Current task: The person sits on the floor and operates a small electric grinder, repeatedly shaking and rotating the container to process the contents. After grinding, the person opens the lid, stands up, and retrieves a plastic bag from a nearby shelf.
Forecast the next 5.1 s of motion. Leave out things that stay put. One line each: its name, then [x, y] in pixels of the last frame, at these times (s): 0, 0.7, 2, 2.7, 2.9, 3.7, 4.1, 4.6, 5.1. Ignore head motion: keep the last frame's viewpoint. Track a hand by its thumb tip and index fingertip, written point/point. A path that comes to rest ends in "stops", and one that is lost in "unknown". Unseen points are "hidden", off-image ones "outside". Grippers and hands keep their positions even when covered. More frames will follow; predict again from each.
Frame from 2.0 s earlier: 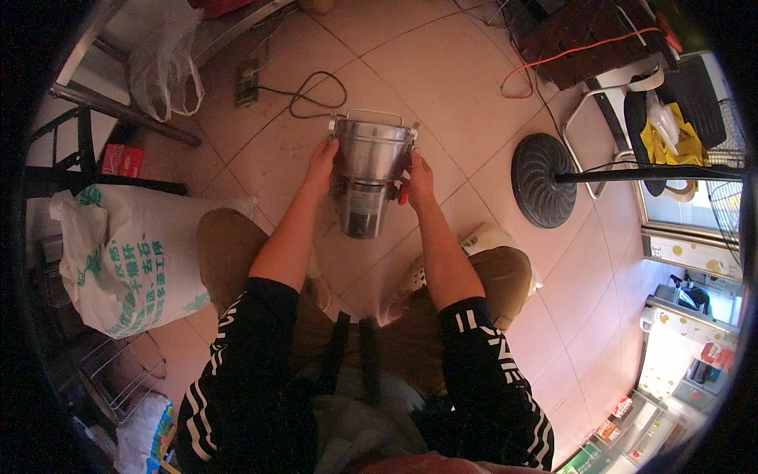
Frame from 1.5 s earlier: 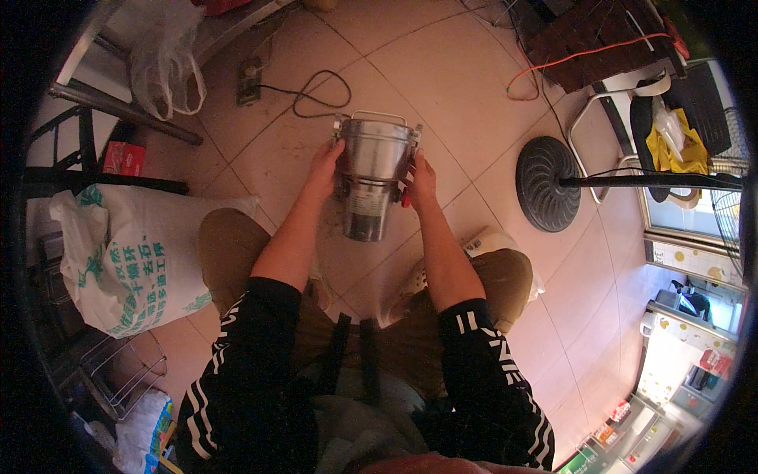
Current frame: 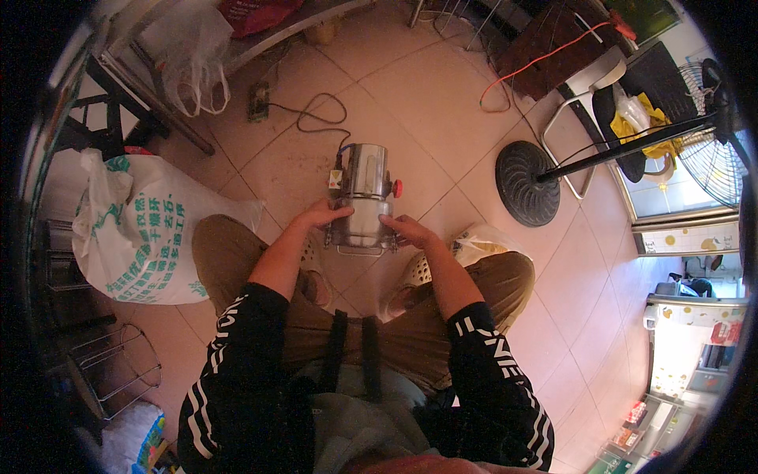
stainless steel electric grinder: [365, 199] [366, 201] [370, 171] [365, 173] [364, 172] [366, 175] [365, 171] [360, 191] [359, 196]
left hand: [357, 211]/[337, 207] [350, 196]/[336, 203] [321, 173]/[337, 155] [320, 171]/[332, 158] [319, 164]/[326, 157] [331, 187]/[328, 185] [335, 188]/[330, 180] [339, 172]/[340, 184] [326, 219]/[326, 219]
right hand: [383, 217]/[385, 232] [392, 204]/[396, 224] [409, 182]/[411, 172] [388, 184]/[395, 154] [372, 185]/[379, 153] [371, 177]/[376, 154] [371, 178]/[374, 155] [370, 188]/[372, 178] [384, 209]/[384, 221]

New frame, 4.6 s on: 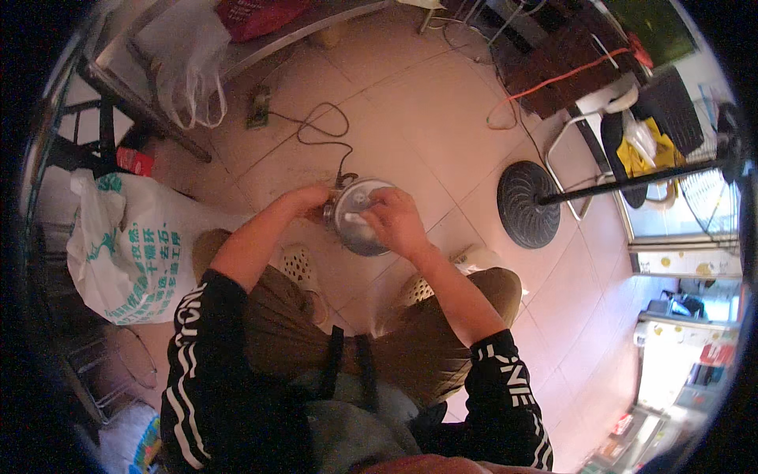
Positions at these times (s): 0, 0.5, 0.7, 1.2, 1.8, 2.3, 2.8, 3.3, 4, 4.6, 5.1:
stainless steel electric grinder: [361, 218] [358, 215] [357, 212] [357, 214] [359, 213] [368, 186] [367, 191] [366, 186] [364, 217] [365, 215] [373, 192]
left hand: [339, 194]/[340, 206] [324, 237]/[324, 236] [324, 234]/[325, 229] [320, 230]/[318, 228] [312, 193]/[321, 194] [330, 163]/[337, 165] [336, 165]/[339, 162] [321, 167]/[328, 164] [339, 223]/[326, 222] [344, 226]/[329, 229] [324, 171]/[336, 177]
right hand: [372, 218]/[374, 208] [384, 231]/[382, 241] [379, 235]/[376, 246] [383, 233]/[385, 246] [414, 197]/[402, 214] [418, 175]/[404, 180] [408, 175]/[401, 176] [416, 182]/[402, 185] [386, 230]/[384, 245] [382, 238]/[384, 253] [427, 186]/[412, 199]

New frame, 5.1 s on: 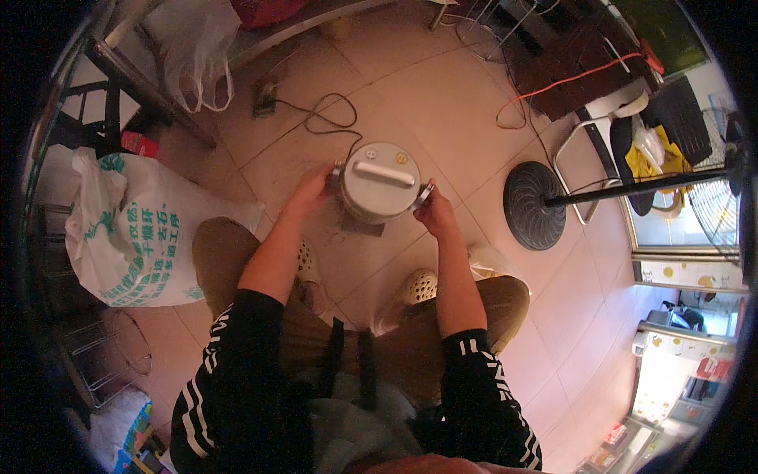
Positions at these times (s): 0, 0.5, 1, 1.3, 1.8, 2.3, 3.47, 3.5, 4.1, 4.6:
stainless steel electric grinder: [378, 184] [377, 180] [378, 178] [378, 203] [370, 208] [370, 215] [379, 178] [380, 180] [370, 210] [371, 208]
left hand: [329, 160]/[341, 167] [344, 149]/[348, 152] [334, 150]/[344, 157] [339, 176]/[343, 186] [351, 211]/[344, 219] [346, 193]/[342, 202] [336, 149]/[344, 154] [335, 149]/[342, 153] [346, 206]/[338, 213] [355, 221]/[352, 216]
right hand: [434, 180]/[417, 192] [429, 164]/[409, 175] [436, 173]/[418, 179] [426, 193]/[410, 206] [387, 235]/[388, 243] [411, 211]/[404, 230] [431, 166]/[415, 174] [434, 167]/[416, 174] [397, 224]/[391, 236] [396, 230]/[392, 237]

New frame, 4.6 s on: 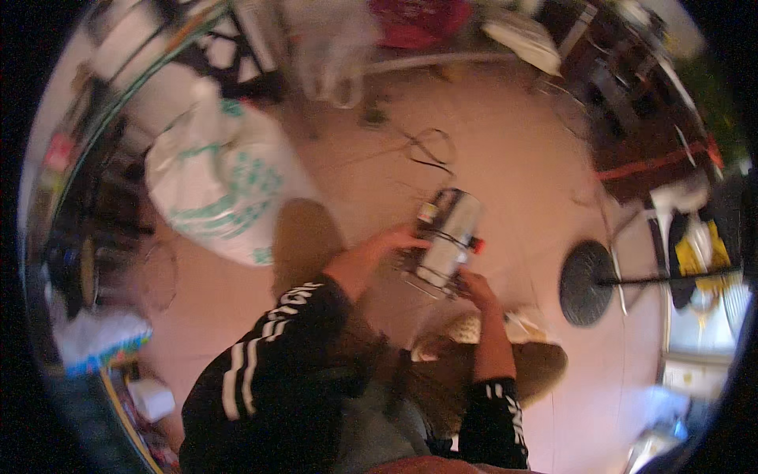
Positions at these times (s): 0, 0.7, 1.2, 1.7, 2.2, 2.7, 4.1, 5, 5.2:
stainless steel electric grinder: [447, 241] [461, 216] [456, 220] [457, 232] [442, 244] [445, 246] [446, 248] [456, 224] [455, 214]
left hand: [430, 247]/[427, 243] [435, 185]/[439, 189] [433, 179]/[437, 187] [424, 191]/[427, 200] [418, 256]/[409, 244] [427, 216]/[421, 225] [426, 227]/[420, 234] [428, 194]/[430, 200] [422, 179]/[427, 185]
right hand: [463, 266]/[456, 273] [510, 220]/[496, 224] [500, 217]/[484, 222] [501, 239]/[483, 247] [450, 270]/[449, 280] [485, 252]/[474, 262] [475, 260]/[466, 266] [500, 229]/[486, 233] [501, 211]/[489, 216]

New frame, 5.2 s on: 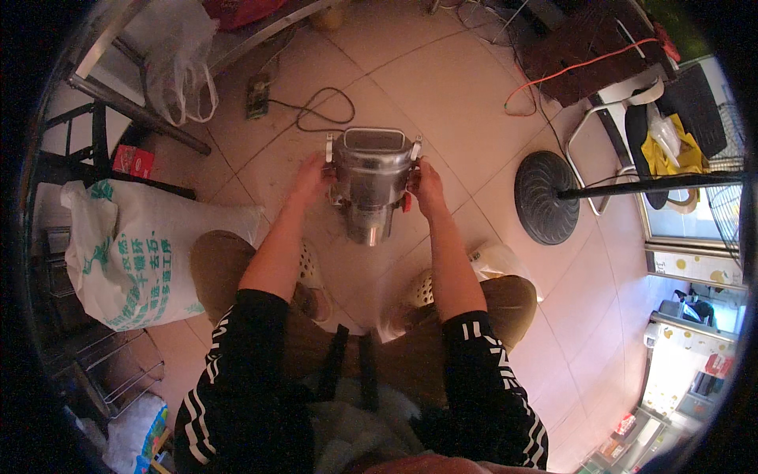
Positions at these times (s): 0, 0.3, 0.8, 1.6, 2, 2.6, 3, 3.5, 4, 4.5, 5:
stainless steel electric grinder: [372, 180] [372, 183] [382, 210] [373, 213] [375, 183] [373, 183] [380, 199] [371, 212] [371, 213] [373, 200] [364, 181]
left hand: [322, 155]/[331, 158] [326, 152]/[334, 156] [332, 188]/[337, 192] [346, 227]/[336, 229] [321, 165]/[331, 170] [326, 151]/[333, 156] [323, 179]/[334, 185] [348, 232]/[339, 230] [348, 234]/[338, 231] [320, 182]/[330, 183] [319, 150]/[326, 151]
right hand: [424, 159]/[412, 169] [414, 153]/[408, 167] [430, 198]/[420, 205] [404, 230]/[405, 239] [430, 170]/[415, 183] [417, 156]/[407, 166] [431, 188]/[418, 192] [392, 239]/[396, 241] [393, 237]/[399, 241] [426, 186]/[414, 201] [412, 156]/[399, 166]

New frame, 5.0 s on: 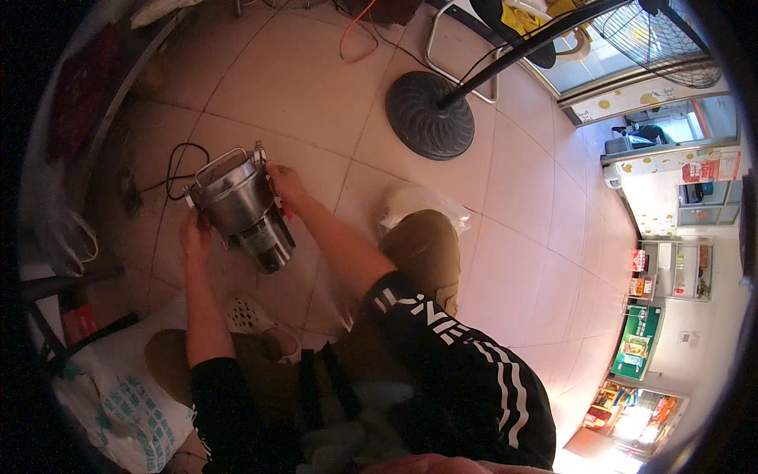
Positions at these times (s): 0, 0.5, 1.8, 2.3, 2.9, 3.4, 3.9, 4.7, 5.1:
stainless steel electric grinder: [245, 211] [246, 209] [266, 236] [264, 237] [252, 207] [249, 206] [266, 243] [264, 234] [254, 222]
left hand: [193, 210]/[200, 207] [195, 212]/[201, 205] [267, 272]/[250, 266] [213, 237]/[222, 237] [203, 204]/[211, 200] [195, 210]/[203, 206] [225, 249]/[231, 251] [252, 263]/[247, 266] [203, 235]/[214, 231]
right hand: [269, 162]/[266, 177] [273, 161]/[267, 176] [297, 254]/[306, 251] [295, 193]/[302, 211] [281, 157]/[279, 173] [290, 154]/[281, 177] [294, 212]/[298, 224] [295, 244]/[311, 249] [291, 189]/[294, 202]

